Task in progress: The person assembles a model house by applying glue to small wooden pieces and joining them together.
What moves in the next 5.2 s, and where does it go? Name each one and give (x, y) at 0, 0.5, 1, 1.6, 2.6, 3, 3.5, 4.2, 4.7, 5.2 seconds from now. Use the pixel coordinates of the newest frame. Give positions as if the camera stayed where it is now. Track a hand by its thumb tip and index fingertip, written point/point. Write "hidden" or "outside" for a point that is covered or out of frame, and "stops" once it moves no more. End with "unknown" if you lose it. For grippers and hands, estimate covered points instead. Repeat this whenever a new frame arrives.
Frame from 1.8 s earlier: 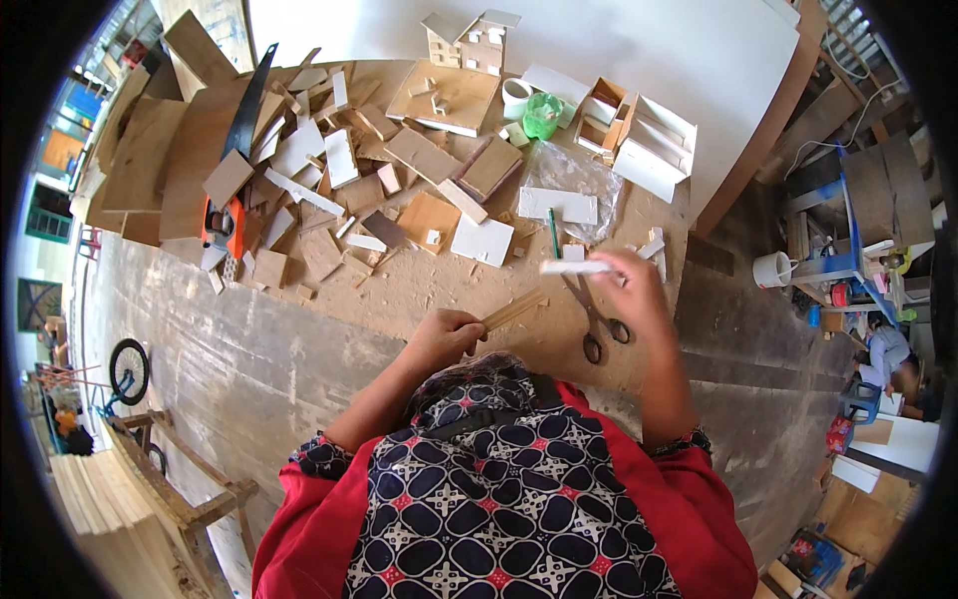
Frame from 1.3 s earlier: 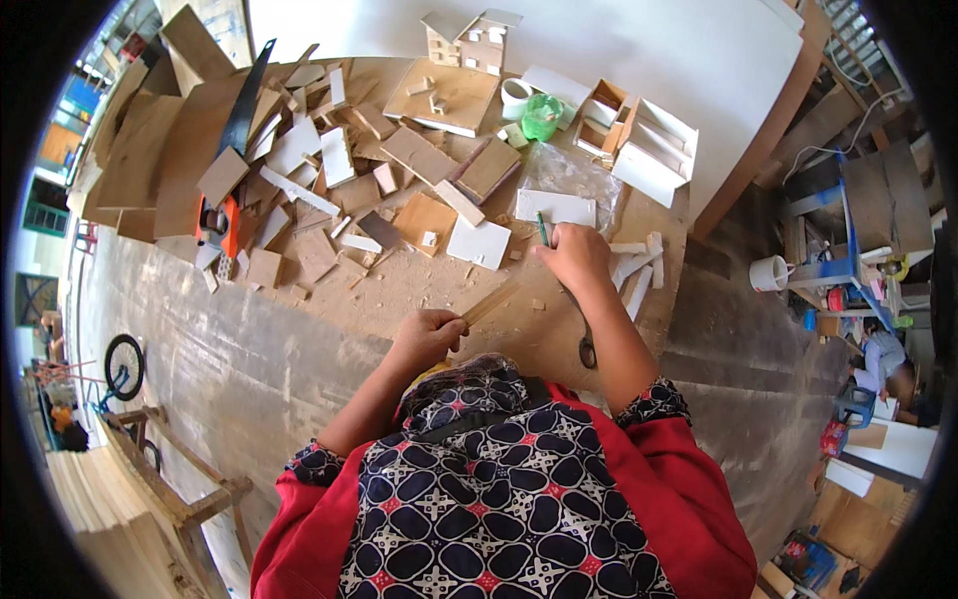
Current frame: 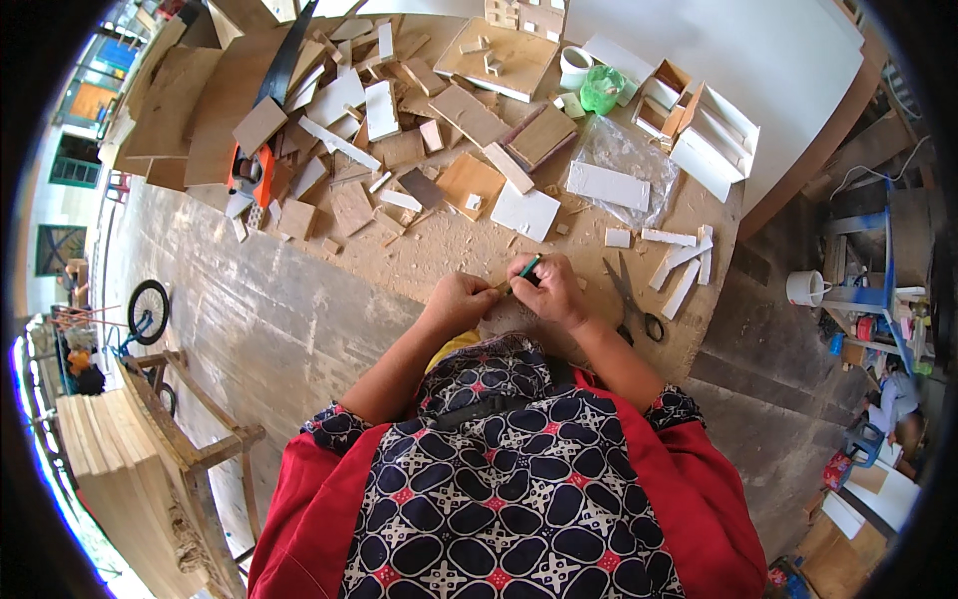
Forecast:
long brown wooden strip: (501, 291) (507, 278) (525, 287) (514, 284) stops
green pencil: (527, 271) (571, 259) (574, 247) (574, 247) (525, 273) (525, 278) (523, 272) (598, 254) stops
left hand: (494, 292)/(489, 308) (490, 288)/(491, 302) (499, 302)/(508, 309) (498, 298)/(498, 310) (495, 291)/(492, 306) (495, 292)/(493, 304) (497, 292)/(492, 301) (490, 294)/(493, 299) (488, 298)/(495, 305) (486, 300)/(494, 307)
right hand: (513, 279)/(512, 278) (555, 268)/(577, 280) (557, 278)/(559, 246) (613, 250)/(616, 240) (513, 275)/(514, 270) (514, 280)/(515, 278) (513, 279)/(518, 278) (613, 258)/(618, 246) (691, 246)/(695, 235) (707, 256)/(709, 228)

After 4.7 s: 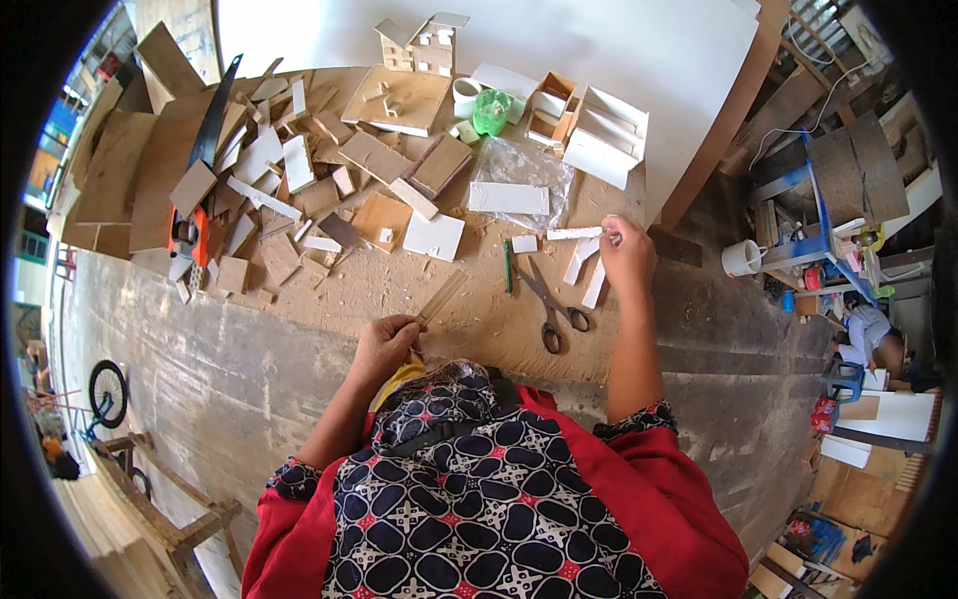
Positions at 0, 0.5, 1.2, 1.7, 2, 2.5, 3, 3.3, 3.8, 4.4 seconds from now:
long brown wooden strip: (431, 308) (431, 307) (449, 320) (454, 337) (450, 332) (458, 315) (457, 314) (452, 320) (456, 313) (462, 326)
flat white wooden strip: (591, 246) (597, 241) (577, 274) (483, 323) (478, 315) (476, 306) (475, 301) (475, 297) (478, 294) (484, 303)
left hand: (414, 324)/(424, 331) (413, 325)/(422, 332) (430, 334)/(435, 343) (446, 342)/(448, 342) (446, 343)/(447, 342) (444, 336)/(445, 331) (445, 334)/(446, 333) (448, 333)/(446, 339) (447, 330)/(447, 326) (454, 334)/(456, 347)
right hand: (600, 237)/(602, 226) (619, 243)/(616, 217) (598, 286)/(601, 263) (512, 323)/(507, 301) (508, 319)/(501, 286) (518, 292)/(518, 276) (515, 285)/(515, 269) (515, 281)/(515, 268) (517, 280)/(515, 266) (518, 285)/(518, 276)

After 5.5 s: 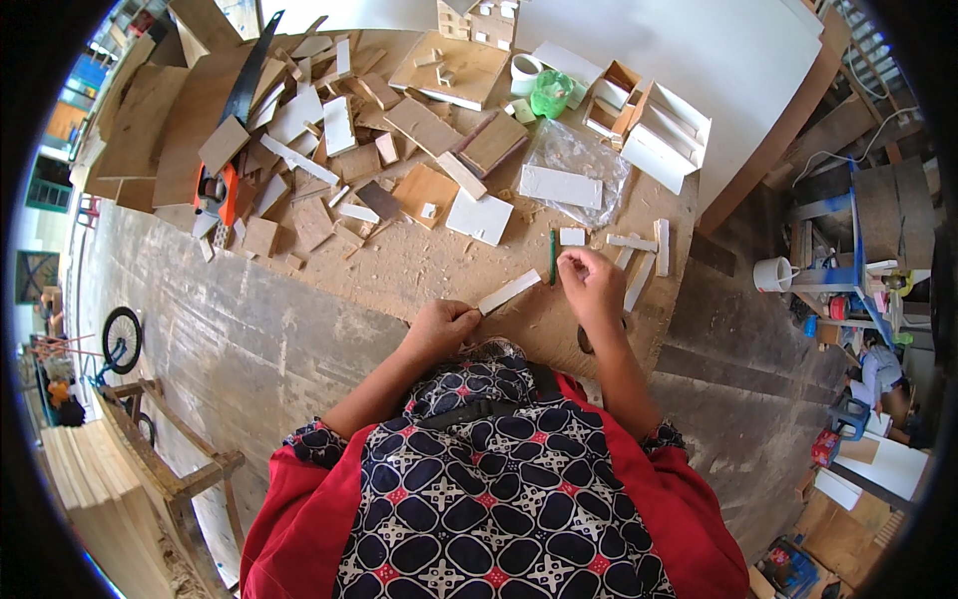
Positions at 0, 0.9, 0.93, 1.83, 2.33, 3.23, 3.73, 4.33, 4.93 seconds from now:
green pencil: (552, 256) (513, 291) (513, 291) (514, 313) (533, 332) (516, 315) (513, 313) (511, 302) (503, 303)
flat white wooden strip: (509, 292) (498, 303) (498, 303) (518, 273) stops
right hand: (562, 258)/(565, 256) (514, 283)/(512, 290) (515, 282)/(512, 290) (502, 312)/(500, 307) (514, 324)/(518, 325) (501, 310)/(503, 311) (499, 309)/(503, 310) (534, 276)/(516, 293) (504, 288)/(501, 301)

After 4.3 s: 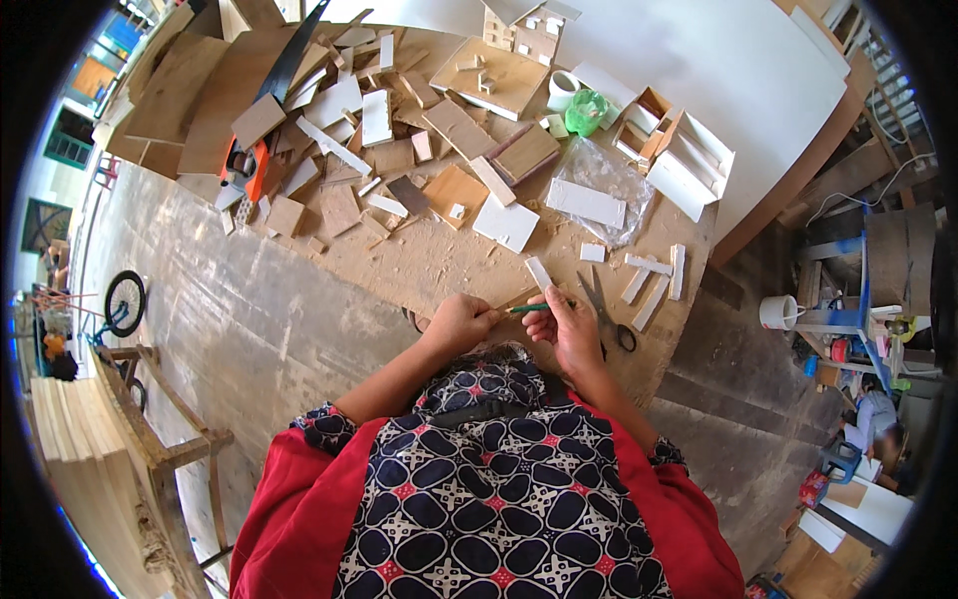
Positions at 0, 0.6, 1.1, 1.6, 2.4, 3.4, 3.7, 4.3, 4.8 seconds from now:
long brown wooden strip: (509, 305) (504, 309) (509, 308) (508, 307) (508, 307) (496, 321) (488, 327) (492, 319) (466, 333)
green pencil: (528, 308) (522, 309) (541, 327) (535, 325) hidden (586, 305) (567, 315) (556, 307) (537, 315)
flat white wooden strip: (540, 277) (540, 277) (540, 277) (540, 277) (546, 277) (558, 301) (531, 317) (524, 303) (510, 319)
left hand: (494, 315)/(488, 323) (493, 316)/(489, 322) (494, 317)/(490, 323) (493, 317)/(489, 321) (487, 317)/(490, 325) (478, 328)/(478, 337) (487, 328)/(483, 339) (476, 322)/(471, 338) (473, 316)/(476, 341)
right hand: (552, 287)/(532, 302) (523, 295)/(518, 308) (523, 312)/(525, 322) (515, 309)/(524, 323) (548, 290)/(561, 274) (573, 312)/(564, 292) (553, 320)/(540, 300) (543, 315)/(532, 295) (529, 324)/(514, 308)

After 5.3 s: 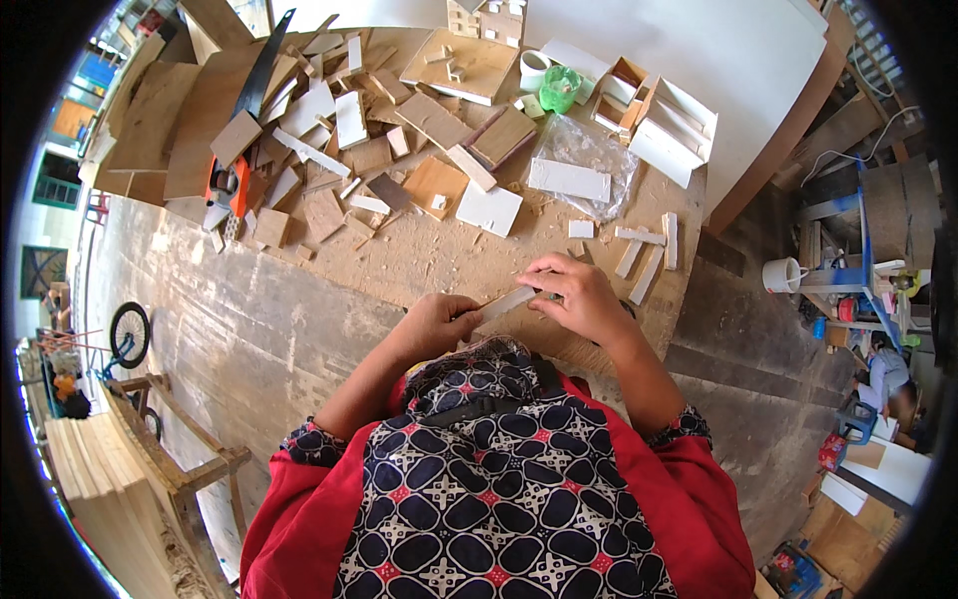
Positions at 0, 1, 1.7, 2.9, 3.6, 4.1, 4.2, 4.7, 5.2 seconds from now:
long brown wooden strip: (482, 319) (552, 272) (540, 280) (542, 283) (507, 309) (501, 303) (500, 304) (473, 321) (473, 318)
green pencil: (545, 295) (583, 318) (593, 305) (586, 306) (565, 298) (558, 294) (557, 295) (555, 287) (556, 285)
left hand: (479, 316)/(479, 322) (492, 325)/(504, 319) (470, 340)/(501, 328) (473, 340)/(501, 320) (482, 337)/(504, 323) (478, 331)/(498, 322) (478, 330)/(497, 322) (459, 305)/(477, 322) (465, 319)/(479, 324)
right hand: (534, 307)/(522, 281) (547, 300)/(551, 280) (566, 289)/(568, 267) (566, 286)/(560, 276) (543, 287)/(548, 281) (541, 287)/(545, 281) (539, 287)/(544, 282) (538, 278)/(542, 274) (540, 278)/(544, 273)

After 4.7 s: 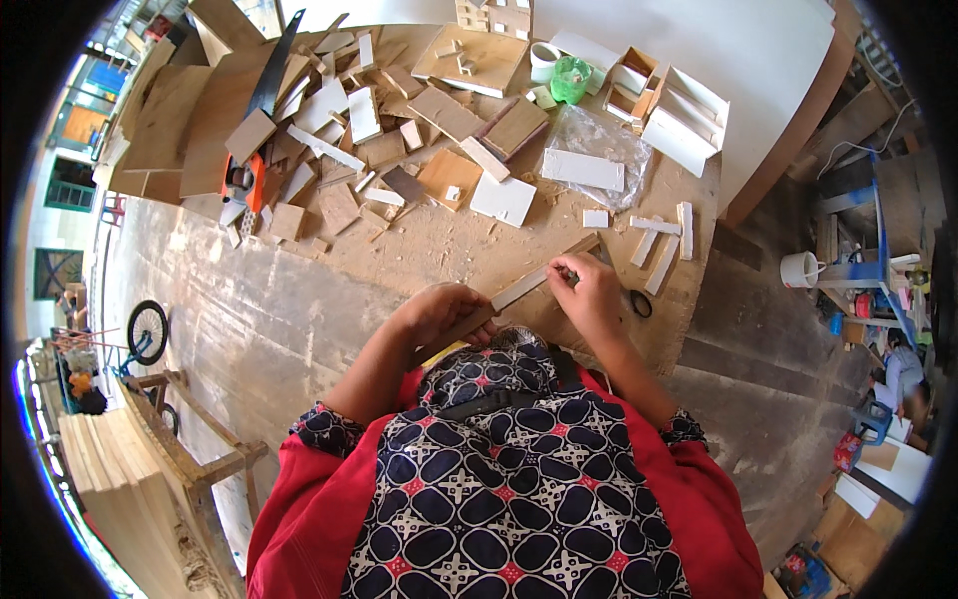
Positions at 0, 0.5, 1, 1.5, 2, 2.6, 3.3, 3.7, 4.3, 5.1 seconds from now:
long brown wooden strip: (488, 311) (488, 309) (495, 300) (495, 299) (497, 301) (550, 268) (556, 263) stops
green pencil: (570, 277) (571, 275) (568, 273) (567, 272) (570, 269) (520, 300) stops
flat white wooden strip: (519, 289) (520, 286) (519, 288) (519, 288) (519, 289) (501, 305) (529, 283) (544, 270) stops
left hand: (474, 296)/(492, 313) (480, 309)/(494, 315) (488, 310)/(493, 329) (488, 308)/(493, 329) (490, 308)/(492, 329) stops
right hand: (553, 269)/(557, 264) (554, 268)/(559, 263) (552, 269)/(556, 264) (551, 268)/(555, 264) (552, 263)/(557, 256) (497, 292)/(508, 297) (488, 289)/(516, 296) stops

